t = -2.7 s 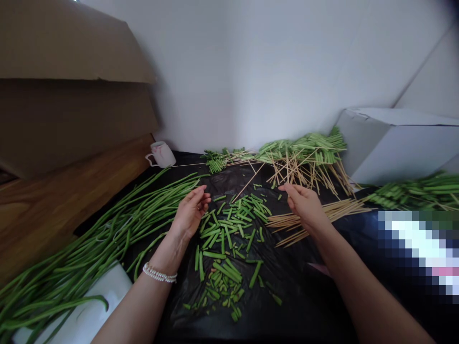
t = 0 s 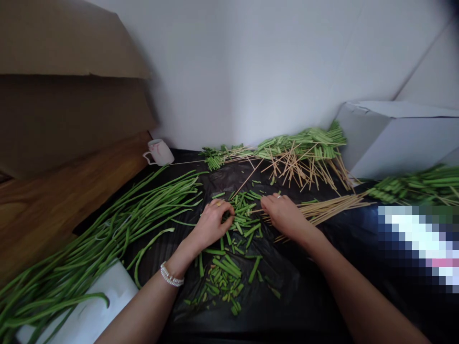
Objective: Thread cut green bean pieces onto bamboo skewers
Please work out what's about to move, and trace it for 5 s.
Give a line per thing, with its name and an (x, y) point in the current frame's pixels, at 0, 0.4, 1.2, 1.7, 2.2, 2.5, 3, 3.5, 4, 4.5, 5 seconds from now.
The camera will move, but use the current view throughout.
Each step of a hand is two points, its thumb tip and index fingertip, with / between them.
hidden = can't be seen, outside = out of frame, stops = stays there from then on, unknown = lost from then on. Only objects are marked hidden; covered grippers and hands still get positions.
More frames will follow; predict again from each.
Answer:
bamboo skewer: (257, 211) (243, 206) (238, 203) (238, 202) (239, 202) (239, 203) (239, 204) (239, 203) (240, 205) (243, 193) (242, 196)
cut green bean piece: hidden (235, 209) (223, 194) (227, 195) (226, 195) (227, 196) (228, 196) (223, 193) (224, 194) (247, 194) (246, 197)
left hand: (233, 216)/(236, 215) (235, 219)/(239, 217) (225, 200)/(227, 195) (228, 203)/(228, 196) (227, 201)/(228, 197) (227, 202)/(228, 198) (229, 203)/(229, 200) (223, 199)/(223, 198) (226, 201)/(226, 201) (237, 209)/(239, 206) (237, 215)/(240, 213)
right hand: (268, 206)/(264, 208) (254, 209)/(246, 204) (256, 211)/(244, 201) (259, 210)/(246, 201) (258, 210)/(246, 201) (259, 211)/(246, 201) (257, 213)/(245, 202) (257, 212)/(248, 205) (256, 214)/(248, 209) (261, 205)/(255, 200) (259, 206)/(253, 201)

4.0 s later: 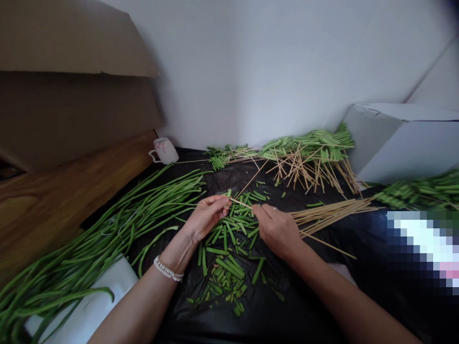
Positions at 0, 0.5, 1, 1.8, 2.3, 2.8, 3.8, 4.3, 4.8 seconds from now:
bamboo skewer: (245, 205) (248, 193) (247, 196) (242, 199) (242, 200) (242, 201) (243, 204) (242, 206) (246, 195)
cut green bean piece: (229, 194) (252, 195) (250, 197) (247, 201) (246, 201) (246, 202) (245, 204) (244, 206) (253, 198)
cut green bean piece: hidden hidden hidden (226, 192) (225, 193) (226, 193) (230, 194) (231, 195) (250, 197)
left hand: (231, 201)/(231, 201) (242, 210)/(244, 206) (241, 215)/(244, 214) (224, 197)/(227, 192) (224, 197)/(226, 193) (225, 197)/(226, 194) (231, 200)/(231, 200) (234, 202)/(234, 203) (239, 208)/(240, 207)
right hand: (261, 215)/(252, 209) (266, 206)/(259, 201) (264, 207)/(258, 202) (261, 210)/(255, 205) (262, 212)/(254, 206) (261, 212)/(254, 207) (261, 216)/(253, 213) (257, 216)/(251, 215) (263, 208)/(258, 205)

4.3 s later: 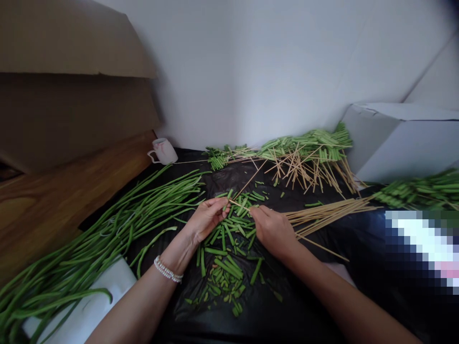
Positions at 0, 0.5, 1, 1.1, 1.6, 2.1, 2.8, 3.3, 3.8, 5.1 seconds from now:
bamboo skewer: (240, 206) (245, 195) (242, 197) (242, 196) (239, 199) (238, 202) (239, 203) (239, 204) (239, 204) (245, 207)
cut green bean piece: (242, 206) (251, 198) (249, 201) (249, 200) (246, 202) (246, 205) (245, 205) (245, 205) (245, 206) hidden
cut green bean piece: (229, 195) (248, 197) (246, 200) (246, 199) (243, 201) (243, 203) (243, 204) (242, 204) (242, 205) hidden
cut green bean piece: hidden hidden hidden hidden (222, 194) (223, 191) (224, 191) (225, 192) (226, 194) (237, 202)
left hand: (232, 203)/(233, 203) (237, 208)/(238, 207) (244, 226)/(243, 220) (243, 224)/(241, 220) (224, 197)/(225, 195) (224, 197)/(224, 194) (224, 198)/(223, 194) (225, 199)/(224, 196) (227, 202)/(227, 200) (237, 206)/(234, 211)
right hand: (255, 216)/(249, 215) (262, 208)/(257, 205) (261, 209)/(255, 206) (261, 209)/(255, 206) (259, 212)/(253, 208) (258, 213)/(252, 210) (258, 214)/(252, 210) (257, 215)/(251, 212) (258, 216)/(251, 213) (256, 213)/(248, 208)

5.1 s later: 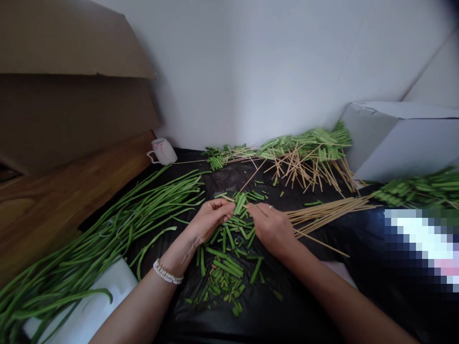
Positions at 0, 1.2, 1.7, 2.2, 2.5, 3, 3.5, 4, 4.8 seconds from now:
cut green bean piece: hidden (221, 194) (221, 194) (224, 194) (225, 193) (231, 198) (240, 202) stops
left hand: (236, 205)/(234, 210) (221, 197)/(223, 195) (222, 197)/(224, 194) (225, 198)/(226, 197) (225, 199)/(225, 199) (232, 204)/(232, 204) (233, 207)/(234, 210) (228, 222)/(229, 221) (221, 198)/(223, 193)

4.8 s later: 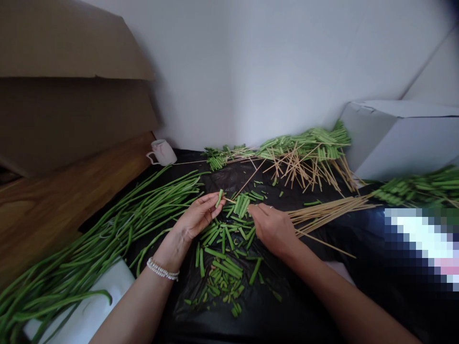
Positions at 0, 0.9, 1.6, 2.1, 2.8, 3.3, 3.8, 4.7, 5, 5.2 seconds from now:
cut green bean piece: (219, 198) (222, 198) (224, 195) (235, 206) (239, 200) (238, 200) stops
left hand: (220, 198)/(222, 194) (223, 201)/(224, 195) (225, 201)/(223, 199) (233, 207)/(230, 207) (236, 219)/(240, 216) (232, 211)/(234, 211) (230, 208)/(234, 207) (222, 199)/(223, 195) stops

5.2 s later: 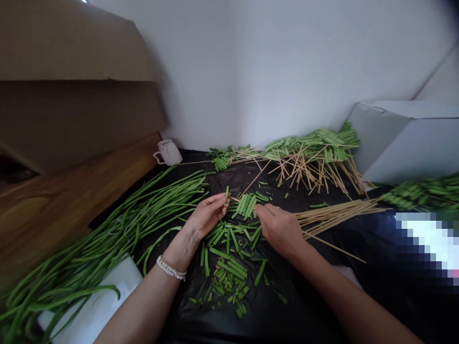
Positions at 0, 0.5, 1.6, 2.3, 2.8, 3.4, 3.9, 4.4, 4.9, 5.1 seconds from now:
bamboo skewer: (247, 205) (246, 207) (247, 208) (244, 211) stops
cut green bean piece: (227, 194) (229, 194) (233, 198) (227, 203) (228, 202) (225, 206) stops
left hand: (228, 199)/(227, 195) (230, 201)/(229, 196) (234, 205)/(232, 203) (241, 214)/(238, 213) (240, 212)/(237, 212) (241, 217)/(237, 214) (240, 215)/(237, 214) (243, 221)/(239, 213) (242, 222)/(235, 216) (243, 221)/(239, 214)
right hand: (261, 214)/(255, 213) (261, 215)/(256, 215) (258, 215)/(255, 219) (254, 219)/(249, 222) (256, 218)/(249, 221) (253, 220)/(249, 224) stops

